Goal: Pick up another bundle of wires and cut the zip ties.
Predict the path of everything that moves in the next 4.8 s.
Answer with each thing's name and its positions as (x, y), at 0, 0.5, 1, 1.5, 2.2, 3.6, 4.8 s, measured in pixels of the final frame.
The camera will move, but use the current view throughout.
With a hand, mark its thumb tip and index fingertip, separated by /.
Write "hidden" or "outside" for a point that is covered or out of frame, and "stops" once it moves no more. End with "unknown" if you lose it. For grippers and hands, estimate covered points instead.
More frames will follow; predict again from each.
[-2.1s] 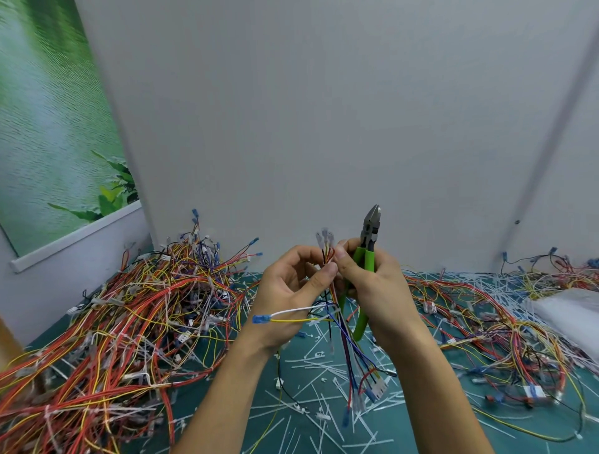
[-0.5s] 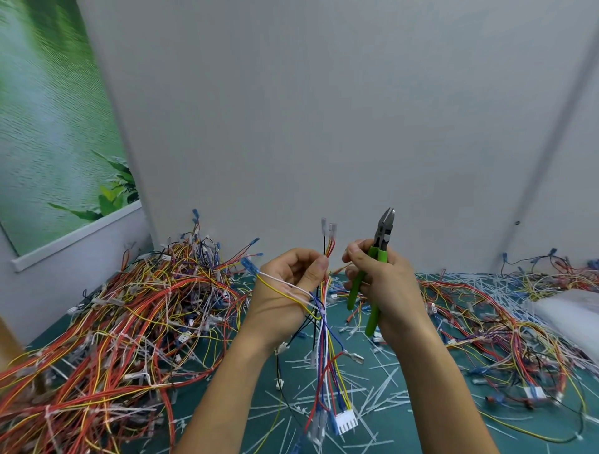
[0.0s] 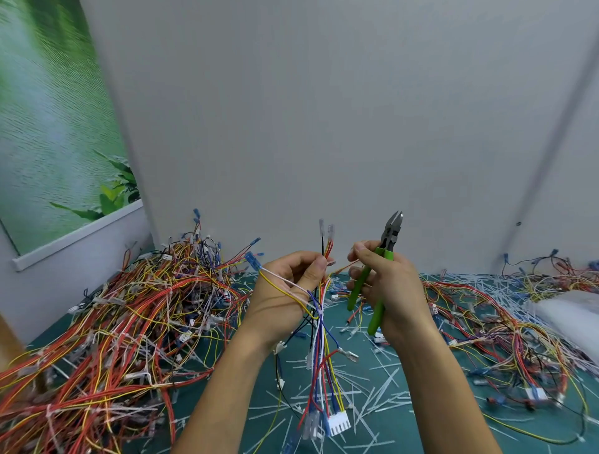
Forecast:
green-handled wire cutters: (383, 256) (381, 257) (377, 260) (372, 270) (345, 280) (320, 285) (314, 283)
multicolored wire bundle with connectors: (320, 309) (317, 309) (335, 316) (323, 309) (292, 294) (289, 299) (290, 304)
left hand: (321, 263)/(332, 265) (326, 262)/(326, 265) (339, 265)/(340, 271) (324, 262)/(322, 261) (290, 244)/(296, 255) (293, 251)/(300, 258) (289, 258)/(298, 264)
right hand: (354, 244)/(352, 251) (353, 246)/(353, 250) (351, 250)/(349, 256) (352, 250)/(354, 257) (346, 283)/(309, 288) (312, 294)/(296, 306) (301, 280)/(302, 304)

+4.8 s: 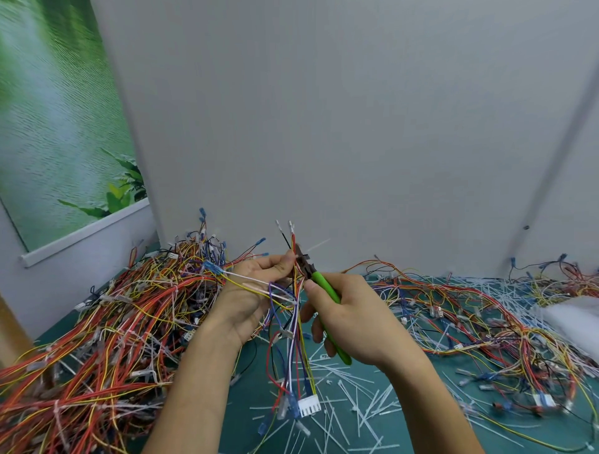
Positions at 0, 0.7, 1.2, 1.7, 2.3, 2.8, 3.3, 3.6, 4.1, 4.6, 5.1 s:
left hand: (295, 258)/(304, 265) (300, 255)/(309, 265) (302, 257)/(310, 269) (299, 259)/(304, 266) (295, 255)/(301, 262) (298, 253)/(305, 264) (299, 250)/(298, 249) stops

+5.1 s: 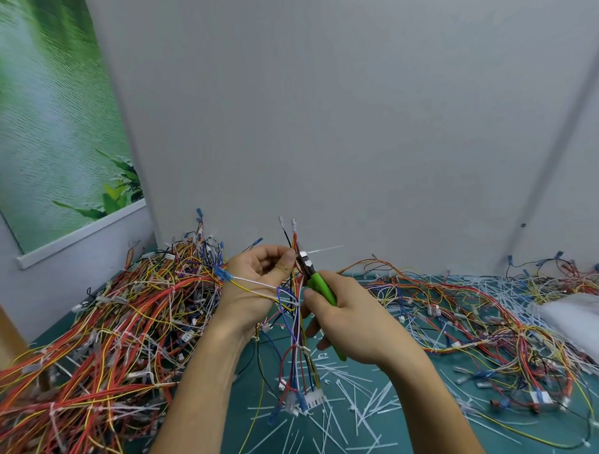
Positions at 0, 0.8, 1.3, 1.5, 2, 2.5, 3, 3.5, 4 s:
left hand: (291, 254)/(293, 252) (293, 258)/(295, 257) (295, 255)/(295, 254) (295, 255)/(296, 254) (295, 253)/(296, 253) (299, 255)/(305, 259) (300, 254)/(302, 255) (301, 252)/(306, 259) (300, 253)/(308, 261)
right hand: (305, 290)/(304, 302) (299, 290)/(308, 305) (299, 285)/(311, 303) (296, 288)/(308, 303) (300, 286)/(311, 302) (301, 288)/(316, 304) (304, 284)/(311, 297) (305, 284)/(309, 293) (302, 286)/(313, 299)

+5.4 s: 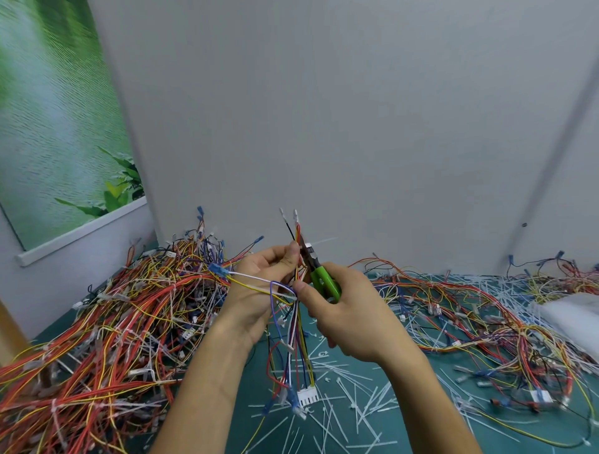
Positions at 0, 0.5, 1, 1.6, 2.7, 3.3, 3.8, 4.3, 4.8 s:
right hand: (296, 281)/(306, 292) (294, 281)/(307, 296) (297, 280)/(310, 298) (300, 276)/(314, 296) (297, 278)/(308, 291) (308, 277)/(315, 296) (306, 278)/(306, 295) (306, 276)/(304, 294) (307, 275)/(316, 299)

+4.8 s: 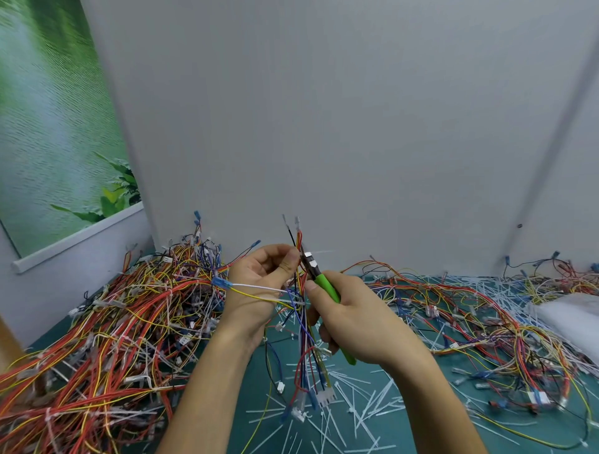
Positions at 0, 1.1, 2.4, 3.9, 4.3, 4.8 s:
green-handled wire cutters: (323, 283) (325, 284) (319, 284) (316, 284) (332, 277) (359, 263)
right hand: (303, 279)/(312, 303) (308, 282)/(317, 305) (301, 280)/(310, 304) (297, 283)/(309, 308) (317, 269)/(310, 287) (333, 271)/(335, 257)

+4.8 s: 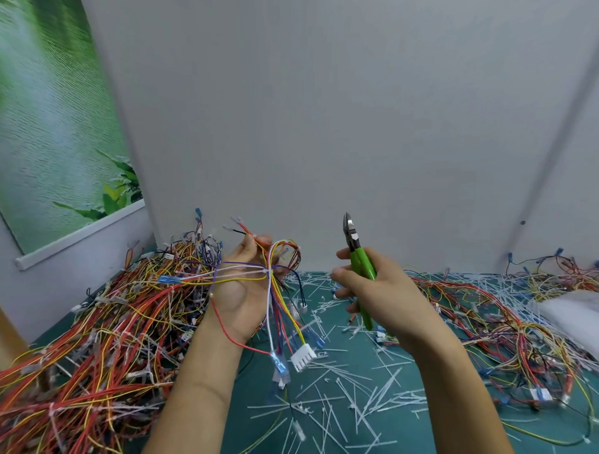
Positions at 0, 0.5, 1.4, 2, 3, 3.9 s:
green-handled wire cutters: (359, 259) (332, 263) (369, 247) (333, 264) (328, 252) (360, 250)
multicolored wire bundle with connectors: (296, 299) (298, 297) (304, 265) (289, 260) (262, 248) (278, 251)
right hand: (333, 267)/(336, 253) (309, 273)/(309, 264) (344, 247)/(340, 230) (302, 295)/(309, 270) (288, 295)/(302, 258) (336, 266)/(341, 257)

